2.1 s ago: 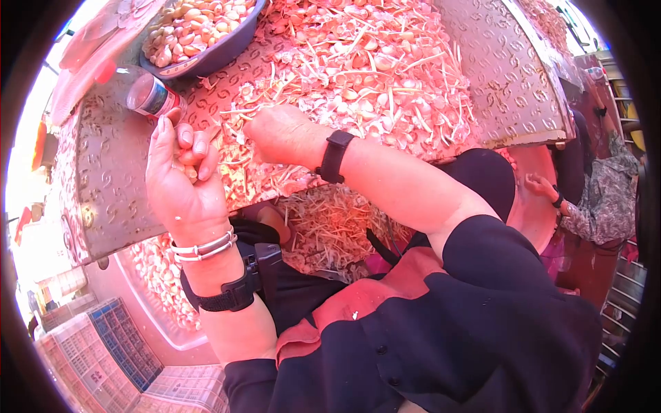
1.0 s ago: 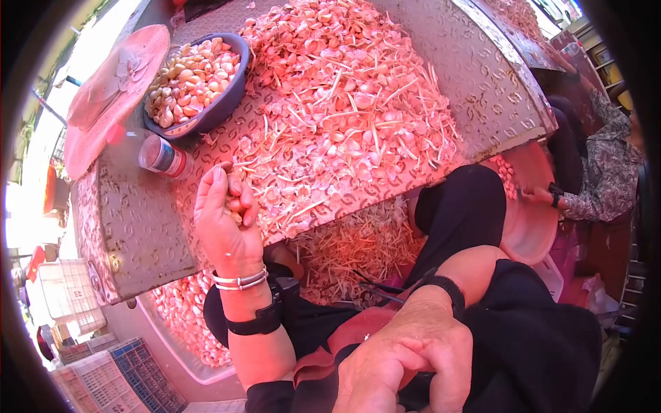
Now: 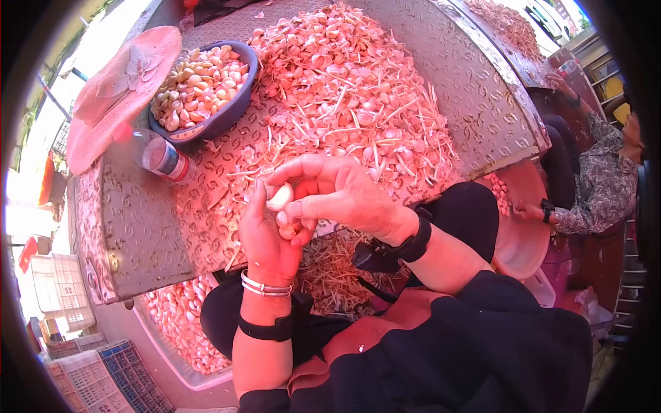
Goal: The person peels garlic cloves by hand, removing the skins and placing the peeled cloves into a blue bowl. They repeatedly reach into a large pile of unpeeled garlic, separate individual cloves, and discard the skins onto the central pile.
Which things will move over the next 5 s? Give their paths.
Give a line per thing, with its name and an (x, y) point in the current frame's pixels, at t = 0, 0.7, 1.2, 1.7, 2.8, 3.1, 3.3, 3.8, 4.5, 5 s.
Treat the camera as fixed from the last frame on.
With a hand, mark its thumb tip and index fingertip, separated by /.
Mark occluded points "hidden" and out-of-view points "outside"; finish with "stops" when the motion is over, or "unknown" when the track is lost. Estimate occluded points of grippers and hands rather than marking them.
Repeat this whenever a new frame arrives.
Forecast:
handful of garlic cloves: (288, 227) (225, 218) (256, 210) (274, 201) (212, 211) (203, 223) (206, 213) (219, 206) (219, 206) (237, 174)
large white garlic clove: (280, 197) (218, 208) (249, 206) (267, 198) hidden hidden hidden hidden hidden hidden
left hand: (255, 181)/(291, 183) (203, 183)/(217, 190) (245, 180)/(258, 173) (260, 172)/(277, 162) (187, 189)/(200, 176) (181, 193)/(188, 185) (185, 188)/(194, 179) (192, 185)/(213, 170) (199, 183)/(210, 175) (225, 148)/(235, 143)
right hand: (293, 211)/(273, 189) (333, 177)/(327, 170) (330, 144)/(319, 129) (323, 155)/(317, 149) (295, 159)/(292, 157) (289, 143)/(287, 141) (291, 143)/(289, 140) (270, 158)/(267, 150) (295, 161)/(298, 154) (325, 166)/(326, 168)

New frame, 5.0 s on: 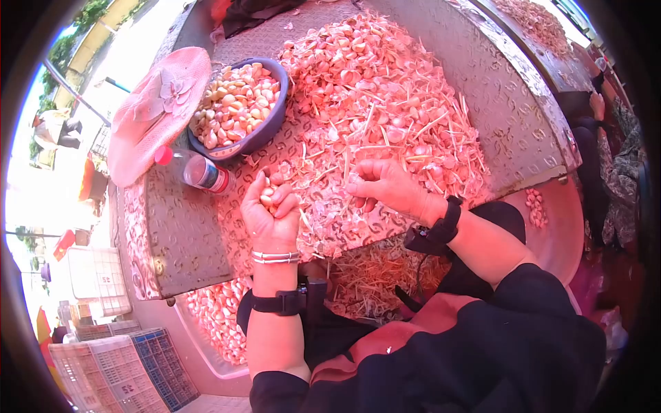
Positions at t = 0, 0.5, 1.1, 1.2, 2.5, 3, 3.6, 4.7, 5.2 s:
handful of garlic cloves: (270, 197) (217, 290) hidden hidden hidden hidden hidden hidden hidden
garlic stem with clove: hidden (352, 180) (339, 211) (342, 214) hidden (362, 320) hidden hidden hidden
pale garlic clove: hidden hidden hidden hidden hidden hidden hidden (360, 207) (377, 274)
left hand: (258, 173)/(266, 169) (201, 274)/(209, 270) (311, 277)/(292, 256) (347, 250)/(338, 230) (309, 176)/(317, 164) (315, 209)/(342, 212) (305, 203)/(315, 190) (352, 206)/(361, 198) (366, 271)/(378, 265)
right hand: (350, 190)/(351, 191) (349, 202)/(351, 201) (344, 227)/(340, 227) (345, 235)/(344, 239) outside (374, 316)/(356, 305) (380, 217)/(375, 206) (365, 202)/(365, 200) (386, 188)/(385, 181)

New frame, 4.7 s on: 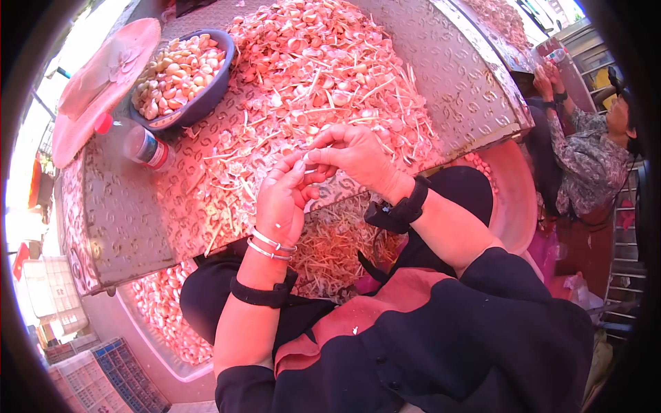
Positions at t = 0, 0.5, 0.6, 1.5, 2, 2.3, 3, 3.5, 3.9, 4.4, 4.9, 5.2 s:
pale garlic clove: (307, 161) (336, 213) (369, 294) (318, 259) (289, 169) (293, 164) (288, 159) (271, 184) hidden hidden hidden hidden
handful of garlic cloves: hidden hidden hidden hidden hidden hidden hidden hidden (222, 180) (227, 195) hidden hidden
left hand: (298, 161)/(307, 153) (324, 207)/(336, 205) (371, 304)/(376, 279) (299, 253)/(317, 256) (282, 167)/(285, 164) (284, 162)/(283, 160) (247, 163)/(259, 168) (258, 165)/(272, 166) (202, 155)/(215, 144) (213, 156)/(224, 145) (231, 149)/(242, 145) (215, 150)/(227, 144)
right hand: (313, 154)/(312, 154) (332, 149)/(331, 142) (329, 151)/(328, 143) (321, 131)/(316, 121) (302, 170)/(291, 161) (306, 162)/(301, 154) (300, 156)/(294, 151) (285, 178)/(281, 161) (305, 160)/(298, 149) (291, 158)/(288, 152) (293, 177)/(282, 167) (465, 412)/outside

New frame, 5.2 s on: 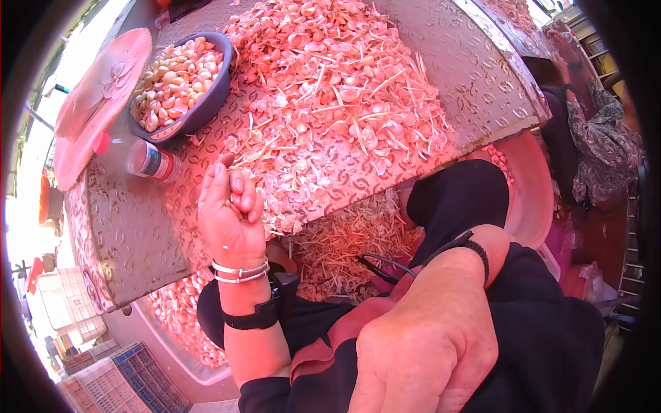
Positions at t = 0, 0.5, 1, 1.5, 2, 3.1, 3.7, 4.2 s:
small garlic clove: (275, 189) (257, 187) (240, 185) hidden hidden hidden hidden hidden
handful of garlic cloves: hidden hidden (252, 210) (214, 209) (269, 168) (166, 210) (169, 208) (241, 185)
left hand: (217, 164)/(230, 157) (207, 172)/(219, 160) (221, 171)/(251, 164) (190, 174)/(204, 167) (285, 154)/(267, 146) (137, 189)/(142, 165) (143, 187)/(152, 167) (209, 159)/(231, 144)
right hand: outside outside (251, 177)/(244, 177) (295, 131)/(294, 126) (268, 135)/(269, 141) (267, 190)/(250, 183) (257, 139)/(253, 131) (229, 152)/(220, 145)

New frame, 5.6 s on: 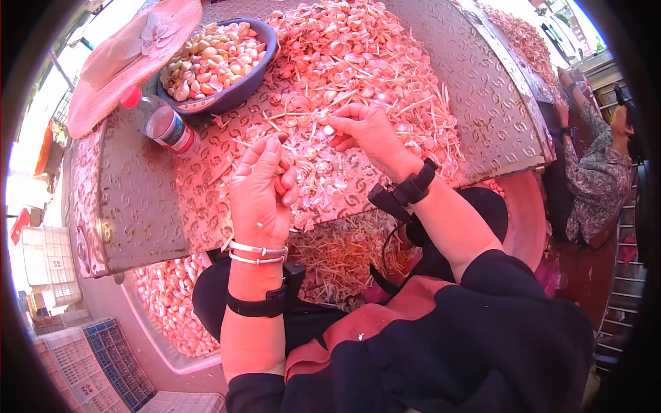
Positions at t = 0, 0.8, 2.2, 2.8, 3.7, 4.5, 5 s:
handful of garlic cloves: (279, 186) hidden (359, 256) (312, 198) hidden hidden hidden
pinkish garlic clove: (321, 119) (292, 139) (373, 229) hidden hidden hidden hidden
left hand: (268, 142)/(277, 135) (277, 134)/(286, 141) (364, 225)/(388, 219) (306, 161)/(322, 155) (425, 383)/(440, 385) (242, 302)/(245, 309) (153, 306)/(161, 307)
right hand: (331, 120)/(330, 124) (308, 136)/(300, 139) (353, 154)/(347, 146) (355, 142)/(352, 142) (369, 280)/(369, 277) (353, 276)/(350, 276) (349, 286)/(347, 285)

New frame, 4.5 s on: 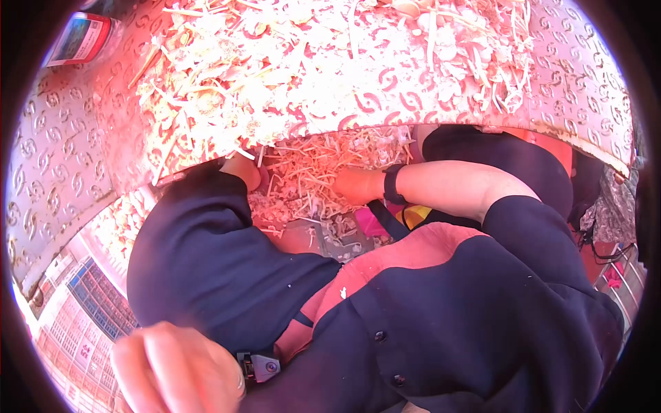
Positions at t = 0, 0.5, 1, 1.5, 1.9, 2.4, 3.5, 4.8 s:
small garlic clove: hidden hidden hidden hidden hidden (470, 375) (228, 257) (79, 246)
left hand: outside/(161, 412) (90, 291)/(97, 291) (141, 256)/(145, 253) (138, 252)/(134, 249) outside (472, 406)/(462, 397) (211, 280)/(218, 223) (76, 255)/(91, 230)
right hand: (347, 198)/(343, 196) (340, 212)/(337, 210) (321, 170)/(313, 166) (336, 215)/(325, 208) (388, 314)/(360, 360) (451, 384)/(469, 368) (245, 289)/(164, 168) (328, 132)/(326, 132)

